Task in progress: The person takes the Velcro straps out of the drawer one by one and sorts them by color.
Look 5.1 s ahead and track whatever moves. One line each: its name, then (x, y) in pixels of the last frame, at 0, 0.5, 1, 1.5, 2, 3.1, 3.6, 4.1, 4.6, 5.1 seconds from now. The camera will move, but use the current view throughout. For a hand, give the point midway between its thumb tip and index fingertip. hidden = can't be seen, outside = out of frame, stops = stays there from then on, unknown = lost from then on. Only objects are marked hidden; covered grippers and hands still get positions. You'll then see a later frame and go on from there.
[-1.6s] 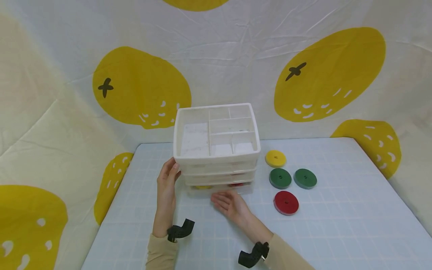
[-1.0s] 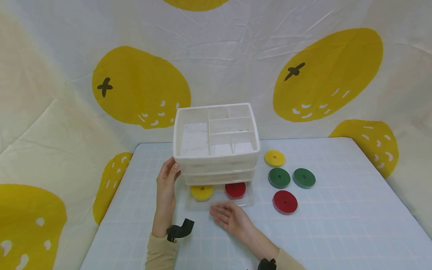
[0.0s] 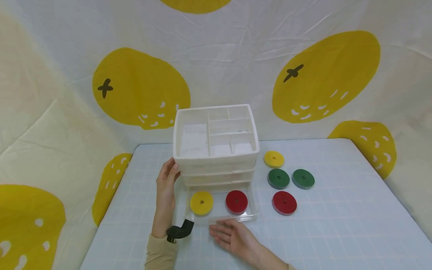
red Velcro strap roll: (236, 202) (236, 202) (236, 202) (236, 202) (236, 202) (237, 202) (239, 200) (244, 198) (258, 194) (283, 196)
right hand: (219, 223) (219, 237) (229, 233) (235, 215) (232, 209) (231, 209) (234, 207) (238, 205) (254, 201) (280, 203)

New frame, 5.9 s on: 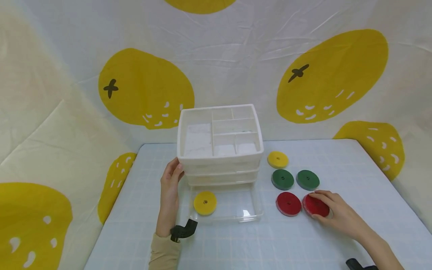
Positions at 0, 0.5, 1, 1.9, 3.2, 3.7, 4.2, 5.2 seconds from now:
right hand: (312, 210) (313, 211) (312, 211) (305, 206) (249, 202) (222, 200) (205, 200) (197, 207)

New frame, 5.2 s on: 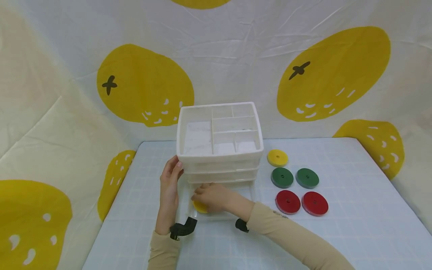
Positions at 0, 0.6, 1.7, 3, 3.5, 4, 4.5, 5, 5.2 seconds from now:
yellow Velcro strap roll: (203, 202) (203, 202) (215, 202) (258, 193) (285, 184) (298, 170) (299, 160) (302, 157) (301, 157)
right hand: (197, 205) (197, 207) (211, 206) (254, 198) (282, 188) (295, 172) (297, 162) (299, 157) (299, 157)

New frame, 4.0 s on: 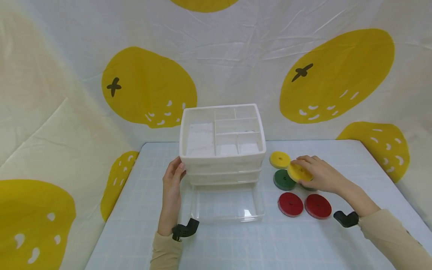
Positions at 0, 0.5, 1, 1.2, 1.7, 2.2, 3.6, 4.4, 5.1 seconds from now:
yellow Velcro strap roll: (300, 172) (302, 162) stops
right hand: (297, 174) (299, 164) (302, 159) (301, 159) (299, 160) (300, 159) (278, 204) (248, 242) (228, 236)

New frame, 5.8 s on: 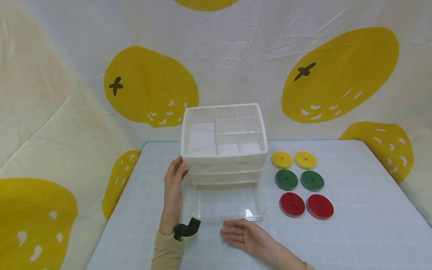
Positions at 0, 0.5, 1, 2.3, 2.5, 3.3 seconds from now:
clear plastic drawer: (227, 203) (227, 203) (227, 202) (227, 191) (226, 189) (226, 187)
right hand: (228, 225) (228, 224) (227, 220) (229, 196) (228, 193) (228, 189)

